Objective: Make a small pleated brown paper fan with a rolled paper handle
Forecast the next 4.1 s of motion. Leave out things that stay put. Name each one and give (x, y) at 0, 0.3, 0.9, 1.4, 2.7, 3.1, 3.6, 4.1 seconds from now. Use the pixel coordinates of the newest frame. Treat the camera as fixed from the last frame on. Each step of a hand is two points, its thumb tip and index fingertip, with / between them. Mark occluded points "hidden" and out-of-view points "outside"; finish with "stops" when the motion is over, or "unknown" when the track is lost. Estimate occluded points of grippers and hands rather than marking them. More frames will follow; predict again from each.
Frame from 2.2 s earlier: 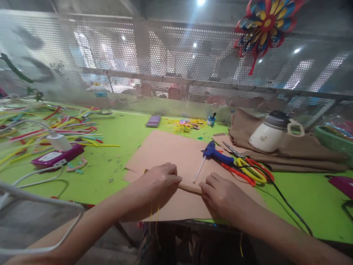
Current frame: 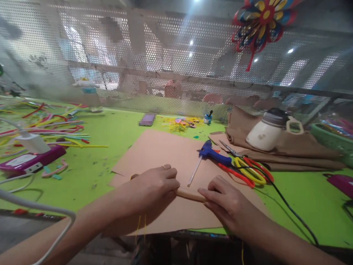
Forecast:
pleated brown paper fan with rolled handle and yellow string: (181, 193) (181, 192) (180, 192) (179, 191) (175, 191) (175, 189) (175, 190) (179, 175)
left hand: (177, 189)/(172, 197) (175, 190)/(172, 197) (175, 190)/(176, 198) (177, 191)/(182, 200) (168, 185)/(167, 194) (168, 188)/(167, 196) (165, 188)/(167, 195) (162, 178)/(181, 170)
right hand: (207, 202)/(198, 200) (213, 203)/(203, 200) (204, 206)/(202, 201) (187, 194)/(193, 198) (186, 193)/(188, 197) (200, 198)/(201, 202) (206, 199)/(202, 200) (217, 195)/(207, 188)

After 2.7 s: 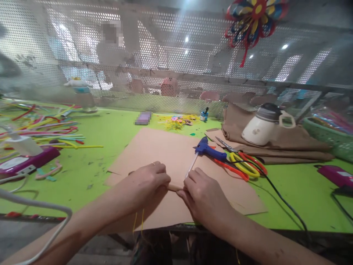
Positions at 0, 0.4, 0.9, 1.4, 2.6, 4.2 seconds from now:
pleated brown paper fan with rolled handle and yellow string: (171, 188) (171, 186) (171, 187) (173, 171) (166, 176) (175, 167)
left hand: (164, 183)/(163, 191) (164, 185)/(163, 193) (161, 185)/(163, 192) (156, 175)/(174, 166) (174, 181)/(183, 181) (186, 169)/(182, 168)
right hand: (182, 189)/(185, 193) (196, 193)/(197, 197) (201, 194)/(198, 196) (210, 189)/(201, 183) (201, 208)/(190, 193) (183, 200)/(177, 209)

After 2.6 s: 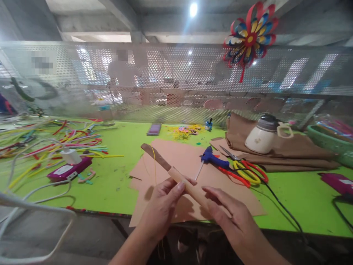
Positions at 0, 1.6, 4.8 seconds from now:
pleated brown paper fan with rolled handle and yellow string: (180, 179) (187, 172) hidden
left hand: (187, 182)/(193, 183) (195, 174)/(192, 174) (169, 181)/(176, 174)
right hand: (208, 204)/(199, 194) (194, 198)/(189, 206) unknown

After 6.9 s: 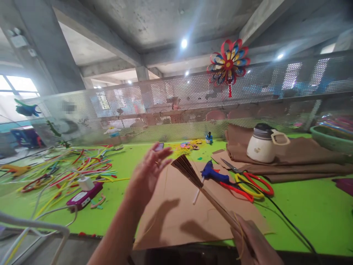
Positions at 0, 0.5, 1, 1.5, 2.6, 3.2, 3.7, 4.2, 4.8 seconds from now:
pleated brown paper fan with rolled handle and yellow string: (207, 194) (191, 176) (187, 177) (175, 164) (209, 174) (200, 237) (179, 215) (185, 200) (186, 196)
left hand: (155, 151)/(163, 144) (195, 169)/(198, 170) (190, 171)/(196, 179) (184, 169)/(186, 176) (187, 189)/(191, 179) (200, 245)/(199, 242) (170, 214)/(175, 215) (179, 198)/(181, 202) (181, 198)/(184, 201)
right hand: (235, 232)/(230, 216) (210, 205)/(205, 198) (209, 214)/(202, 205) (232, 176)/(246, 191) (207, 170)/(203, 176) (206, 240)/(202, 262) (216, 239)/(214, 245) (268, 193)/(263, 190) (196, 211)/(197, 193)

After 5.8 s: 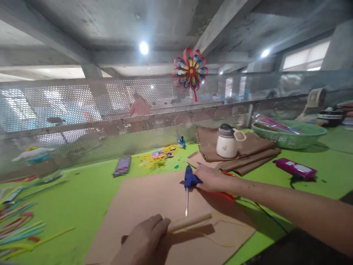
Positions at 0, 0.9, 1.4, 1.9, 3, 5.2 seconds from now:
pleated brown paper fan with rolled handle and yellow string: (172, 224) (175, 206) (172, 209) (169, 207) (157, 201) (165, 211)
blue hot glue gun: (191, 179) (190, 156) (187, 163) stops
right hand: (195, 185)/(196, 179) (192, 161)/(190, 157) (189, 161)/(188, 157) unknown

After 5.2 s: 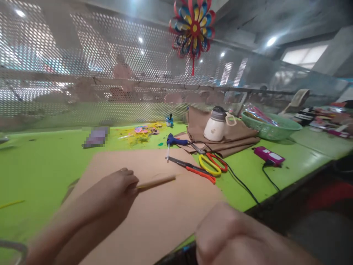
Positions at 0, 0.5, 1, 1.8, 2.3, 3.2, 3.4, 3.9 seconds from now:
small piece of brown paper: (186, 144) (186, 144) (186, 144) (186, 144) (186, 144) (186, 144) (179, 162) (138, 233)
left hand: (136, 186)/(131, 196) (138, 186)/(132, 195) (134, 188)/(131, 199) (130, 197)/(135, 194) (147, 198)/(152, 180) (150, 204)/(154, 197) (149, 204)/(154, 196) (139, 199)/(152, 166)

